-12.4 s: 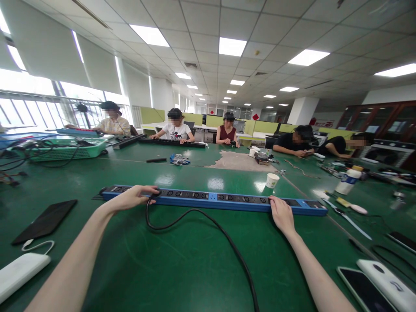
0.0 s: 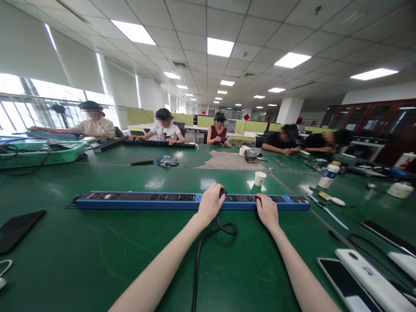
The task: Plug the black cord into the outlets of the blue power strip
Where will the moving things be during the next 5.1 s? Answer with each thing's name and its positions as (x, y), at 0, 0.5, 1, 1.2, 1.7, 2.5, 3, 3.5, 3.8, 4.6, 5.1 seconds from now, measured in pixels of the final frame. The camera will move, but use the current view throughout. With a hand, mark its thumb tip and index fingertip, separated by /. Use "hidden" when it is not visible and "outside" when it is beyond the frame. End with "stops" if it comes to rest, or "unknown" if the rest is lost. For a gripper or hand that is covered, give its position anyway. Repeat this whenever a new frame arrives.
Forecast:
black power cord: (218, 230) (224, 224) (241, 230) (240, 230) (231, 221) (215, 226) (223, 220) (223, 221) (221, 222) (218, 222) (229, 221)
left hand: (222, 194)/(224, 190) (225, 195)/(226, 197) (233, 196)/(234, 197) (230, 198)/(231, 197) (232, 186)/(228, 179) (233, 196)/(244, 196) (198, 192)/(198, 187) (193, 196)/(196, 192) stops
right hand: (259, 200)/(256, 196) (260, 200)/(256, 196) (260, 200)/(256, 196) (260, 200)/(256, 196) (260, 200)/(256, 196) (238, 201)/(232, 202) (243, 189)/(242, 188) (241, 189)/(240, 190) (240, 189)/(240, 192) (238, 188)/(239, 194) (253, 184)/(253, 189)

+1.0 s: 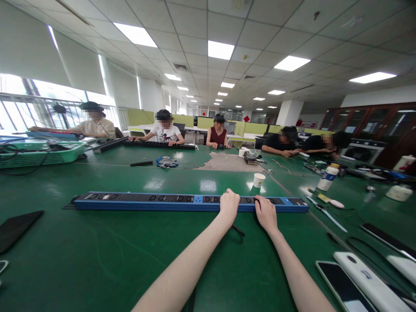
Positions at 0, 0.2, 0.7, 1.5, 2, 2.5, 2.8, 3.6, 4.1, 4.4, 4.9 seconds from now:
black power cord: (239, 232) (238, 232) (230, 223) (213, 228) (221, 222) (221, 223) (219, 223) (216, 223) (227, 223) stops
left hand: (232, 197)/(233, 198) (229, 200)/(230, 199) (231, 187)/(227, 181) (231, 198)/(242, 197) (196, 193)/(197, 188) (192, 197)/(195, 193) stops
right hand: (259, 202)/(255, 198) (259, 202)/(255, 198) (258, 202)/(255, 197) (236, 203)/(231, 204) (242, 190)/(241, 189) (239, 190)/(239, 192) (239, 191)/(239, 193) (237, 190)/(238, 195) (252, 185)/(252, 190) (255, 189)/(255, 194) (268, 187)/(266, 185)

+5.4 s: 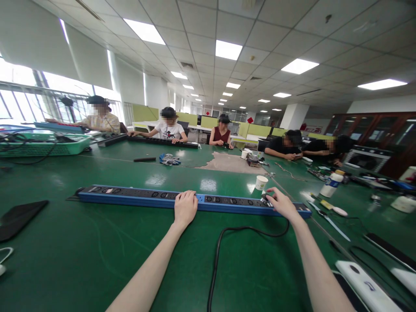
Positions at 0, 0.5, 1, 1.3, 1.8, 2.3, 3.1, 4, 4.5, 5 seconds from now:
black power cord: (237, 229) (235, 226) (233, 227) (232, 227) (232, 227) (248, 231) (248, 231) (254, 232) stops
right hand: (268, 197)/(268, 193) (263, 200)/(264, 198) (260, 201)/(261, 198) (260, 201)/(261, 201) (261, 198)/(262, 197) (289, 193)/(289, 191) (284, 203)/(285, 201) (295, 203)/(296, 202) (294, 205)/(293, 202) (295, 201)/(295, 197)

